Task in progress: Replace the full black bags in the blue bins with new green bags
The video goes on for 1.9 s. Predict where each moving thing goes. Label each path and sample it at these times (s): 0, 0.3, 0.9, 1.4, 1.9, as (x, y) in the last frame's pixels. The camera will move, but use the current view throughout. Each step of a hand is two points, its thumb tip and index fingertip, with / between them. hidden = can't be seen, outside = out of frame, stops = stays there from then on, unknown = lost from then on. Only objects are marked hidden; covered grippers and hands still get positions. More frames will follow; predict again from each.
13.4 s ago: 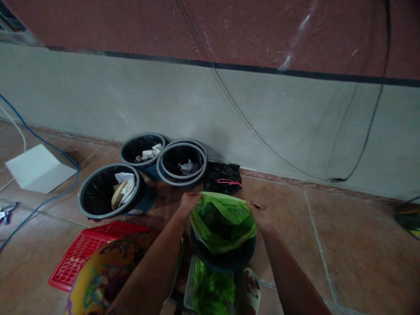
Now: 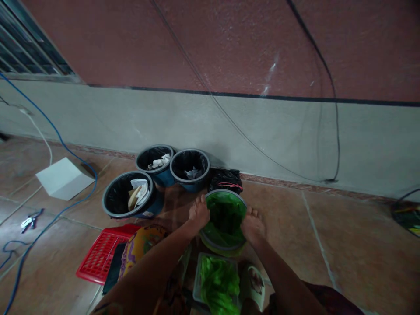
left hand: (208, 212)/(203, 197) (219, 211)/(217, 192) (219, 212)/(217, 194) (224, 226)/(223, 219) (219, 247)/(218, 249)

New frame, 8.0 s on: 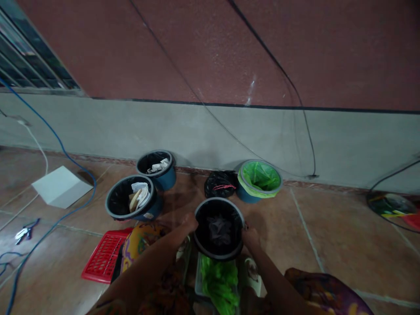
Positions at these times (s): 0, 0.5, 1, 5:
gray bin rim ring: (219, 228) (219, 228) (226, 215) (262, 177)

